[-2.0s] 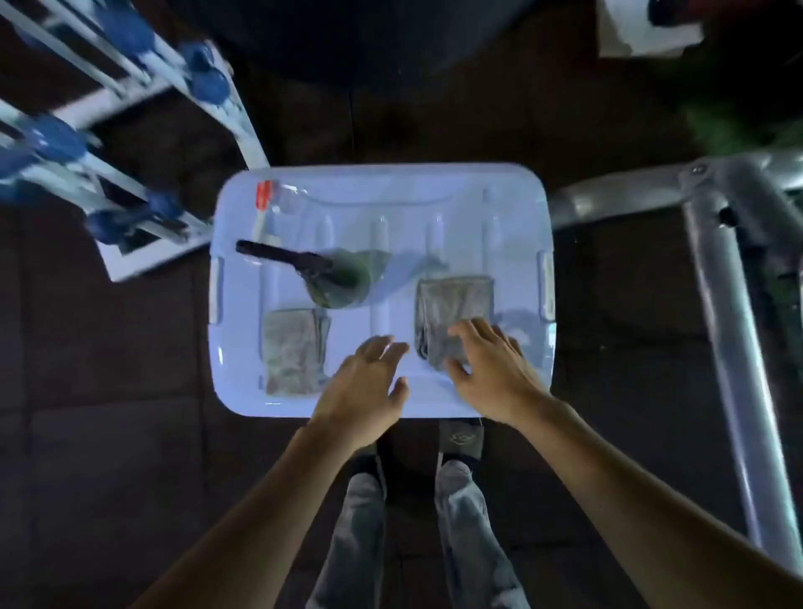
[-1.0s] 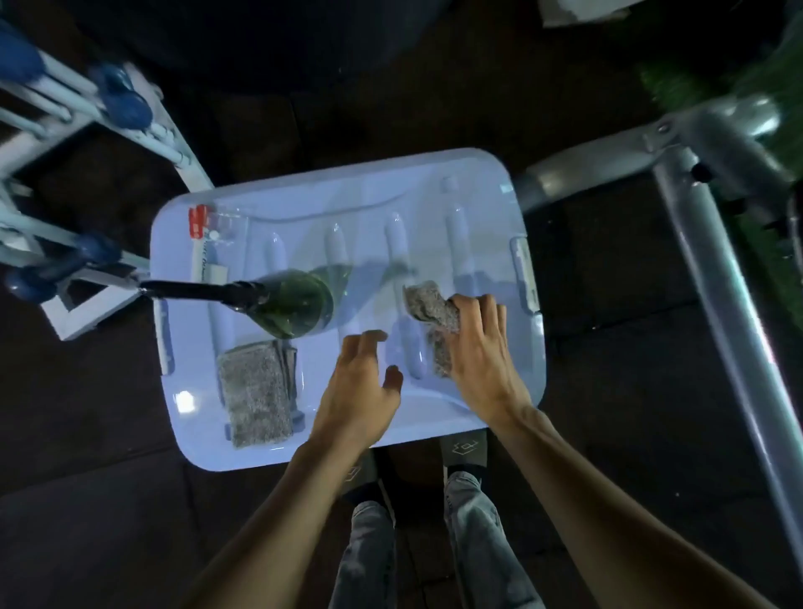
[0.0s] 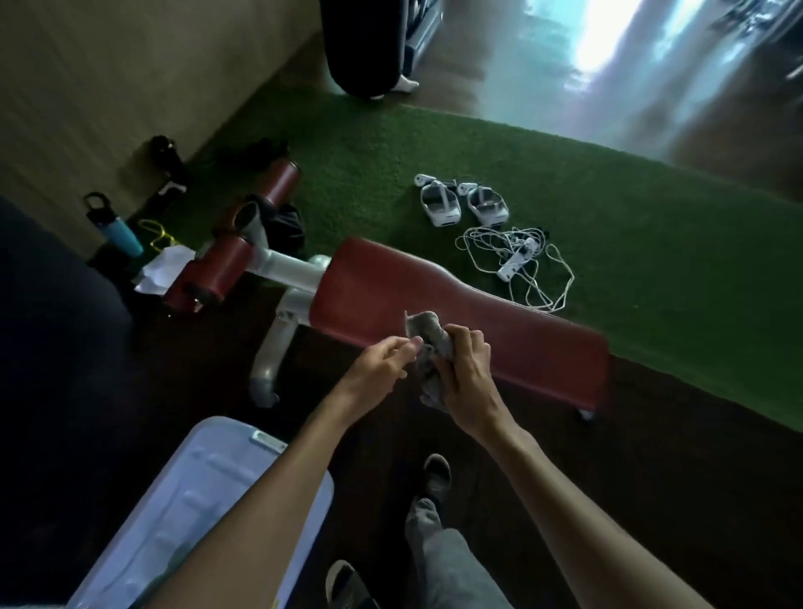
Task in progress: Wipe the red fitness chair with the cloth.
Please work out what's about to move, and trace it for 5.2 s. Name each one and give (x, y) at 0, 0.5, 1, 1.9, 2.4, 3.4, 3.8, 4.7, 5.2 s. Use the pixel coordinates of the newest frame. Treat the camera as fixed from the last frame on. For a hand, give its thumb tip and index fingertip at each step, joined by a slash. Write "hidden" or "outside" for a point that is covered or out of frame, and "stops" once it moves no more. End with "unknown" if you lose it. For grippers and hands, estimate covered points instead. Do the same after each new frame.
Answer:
gray cleaning cloth: (430, 355) (451, 269) (415, 247) (394, 265) (361, 292) (369, 270) (380, 253) (348, 296) (357, 319)
left hand: (417, 339)/(425, 348) (436, 255)/(438, 261) (401, 237)/(407, 240) (391, 275)/(380, 263) (370, 288)/(350, 276) (382, 266)/(367, 252) (396, 245)/(380, 235) (361, 293)/(349, 276) (371, 322)/(366, 301)
right hand: (438, 354)/(438, 333) (459, 280)/(456, 234) (432, 248)/(416, 228) (401, 262)/(391, 240) (379, 273)/(366, 259) (402, 255)/(398, 245) (420, 260)/(413, 252) (426, 267)/(427, 251) (424, 279)/(421, 261)

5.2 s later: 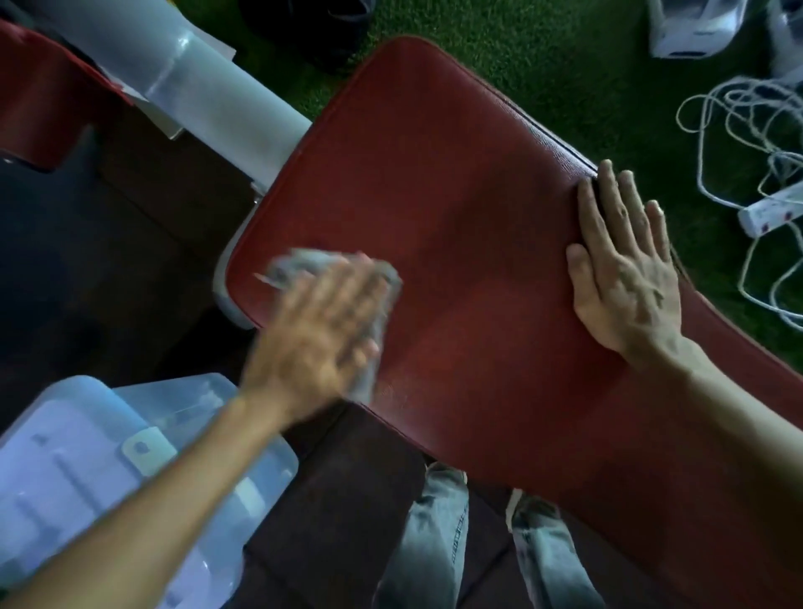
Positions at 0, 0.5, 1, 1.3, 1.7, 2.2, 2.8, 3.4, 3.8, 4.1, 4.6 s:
gray cleaning cloth: (339, 316) (473, 364) (553, 366) (532, 173) (448, 260) (483, 387) (611, 489) (661, 322) (769, 427) outside outside
left hand: (374, 335)/(379, 272) (500, 388)/(513, 325) (584, 399)/(615, 338) (585, 183)/(585, 127) (489, 286)/(496, 220) (512, 426)/(548, 372) (604, 484)/(638, 444) (587, 292)/(610, 228) (585, 294)/(610, 230) (683, 393)/(692, 321) (677, 388)/(690, 320)
right hand: (578, 247)/(596, 183) (620, 285)/(630, 227) (671, 327)/(707, 274) (665, 325)/(700, 270) (668, 330)/(709, 282) (670, 375)/(706, 325) (697, 428)/(736, 385) (637, 274)/(683, 244) (758, 366)/outside (783, 529)/outside (782, 570)/outside

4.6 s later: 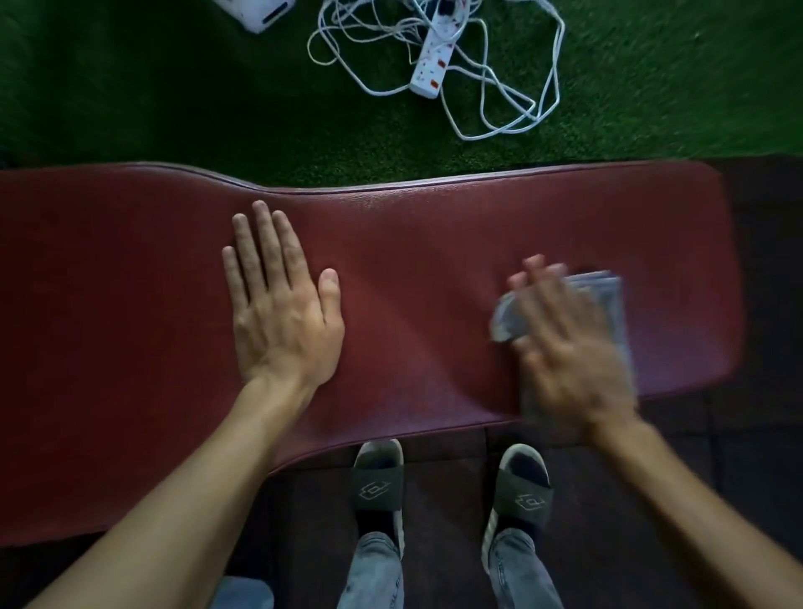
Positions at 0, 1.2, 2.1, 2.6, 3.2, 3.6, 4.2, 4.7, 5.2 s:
gray cleaning cloth: (571, 339) (393, 288) (636, 246) (682, 227) (565, 208) (608, 230) (487, 295) (393, 317) (438, 367)
left hand: (325, 272)/(270, 217) (260, 294)/(235, 231) (437, 274)/(406, 206) (438, 269)/(408, 202) (436, 270)/(401, 205) (274, 321)/(224, 261) (256, 316)/(205, 261) (256, 317)/(207, 262) (286, 361)/(247, 302)
right hand: (525, 333)/(526, 273) (355, 289)/(361, 225) (627, 234)/(679, 209) (667, 211)/(716, 179) (536, 191)/(570, 144) (593, 220)/(641, 180) (463, 287)/(492, 229) (334, 328)/(342, 261) (441, 373)/(426, 303)

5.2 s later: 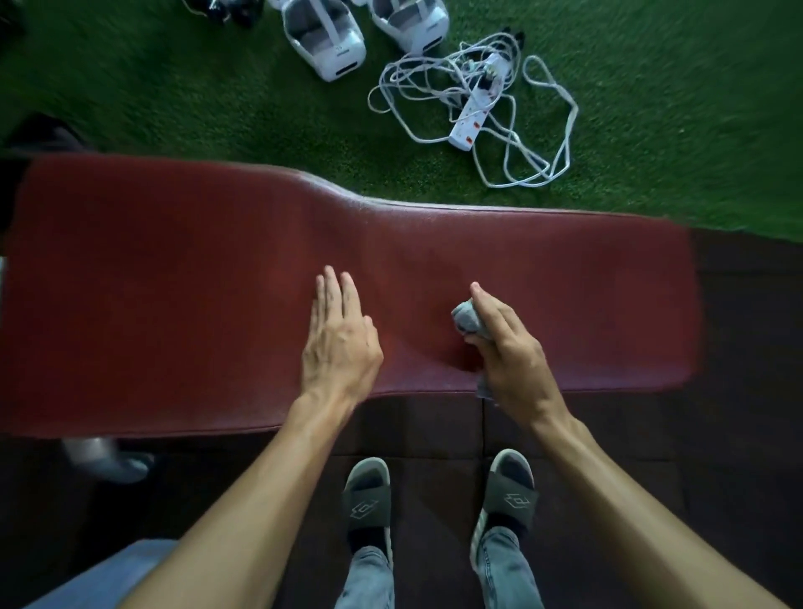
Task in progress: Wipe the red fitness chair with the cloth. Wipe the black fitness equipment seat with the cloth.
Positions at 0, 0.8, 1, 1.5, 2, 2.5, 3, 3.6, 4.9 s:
gray cleaning cloth: (477, 337) hidden hidden hidden hidden hidden hidden outside outside

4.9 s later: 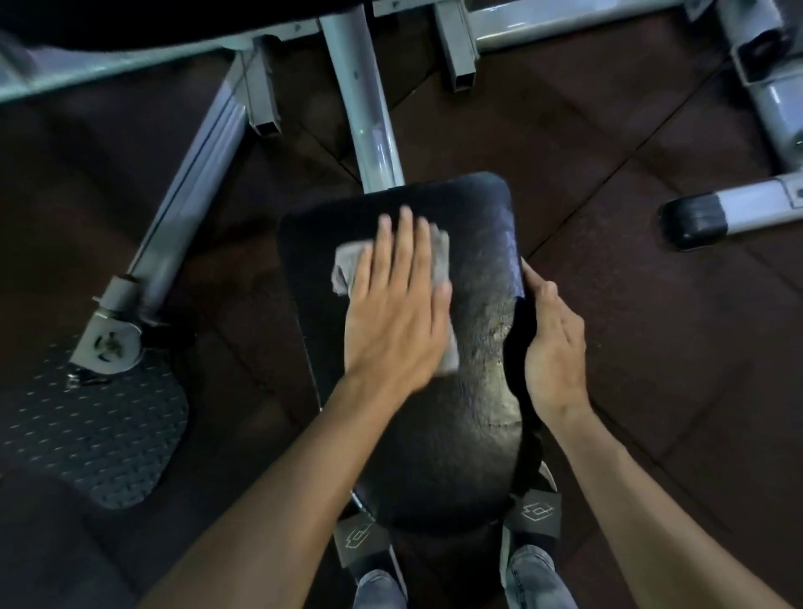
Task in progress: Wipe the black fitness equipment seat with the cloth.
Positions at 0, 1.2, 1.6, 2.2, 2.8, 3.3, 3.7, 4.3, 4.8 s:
gray cleaning cloth: (399, 293) (452, 376) (367, 471) (370, 412) (396, 367) (428, 300) (382, 319) (417, 486) outside
left hand: (433, 275)/(409, 220) (466, 342)/(405, 330) (359, 440)/(299, 457) (357, 363)/(302, 397) (389, 329)/(327, 342) (452, 262)/(396, 243) (375, 276)/(315, 299) (396, 474)/(357, 519) outside
right hand: (543, 284)/(515, 262) (390, 282)/(342, 265) (388, 287)/(337, 265) (405, 249)/(355, 228) (409, 214)/(365, 205) (403, 189)/(361, 170) (409, 227)/(362, 207) (419, 254)/(372, 216) outside

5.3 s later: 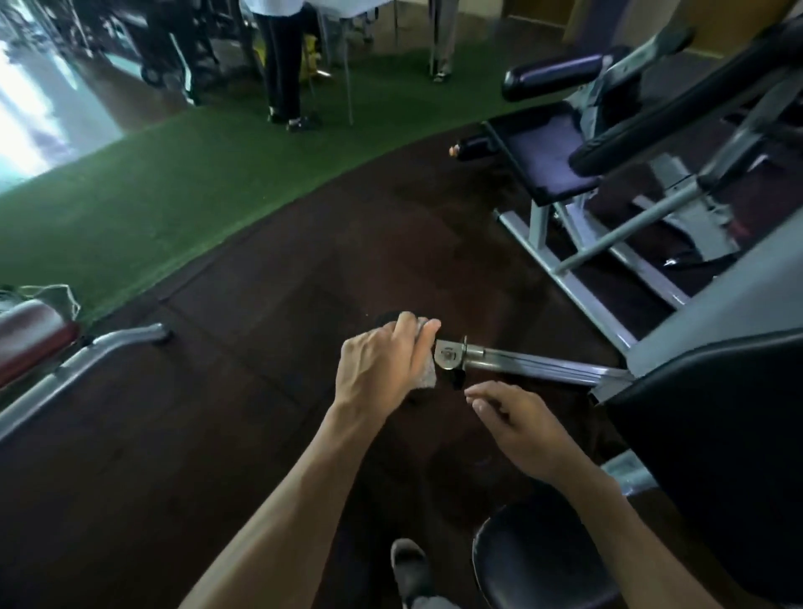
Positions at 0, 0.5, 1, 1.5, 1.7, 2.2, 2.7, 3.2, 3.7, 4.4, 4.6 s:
gray cleaning cloth: (423, 358) (426, 139) (452, 73) (524, 70) (547, 69) (566, 131) (565, 140) (555, 116) (554, 116) (539, 127) (551, 117)
left hand: (431, 322)/(407, 348) (439, 108)/(418, 130) (468, 51)/(452, 66) (543, 52)/(528, 67) (563, 59)/(546, 61) (570, 129)/(567, 131) (554, 130)/(556, 121) (536, 130)/(536, 121) (529, 129)/(518, 117) (517, 128)/(502, 119) (516, 128)/(502, 119)
right hand: (476, 405)/(463, 399) (450, 172)/(445, 174) (470, 84)/(466, 88) (546, 73)/(541, 78) (565, 72)/(561, 76) (575, 128)/(579, 123) (565, 138)/(576, 136) (553, 113)/(563, 109) (546, 107)/(550, 106) (539, 131)/(537, 120) (548, 118)/(552, 107)

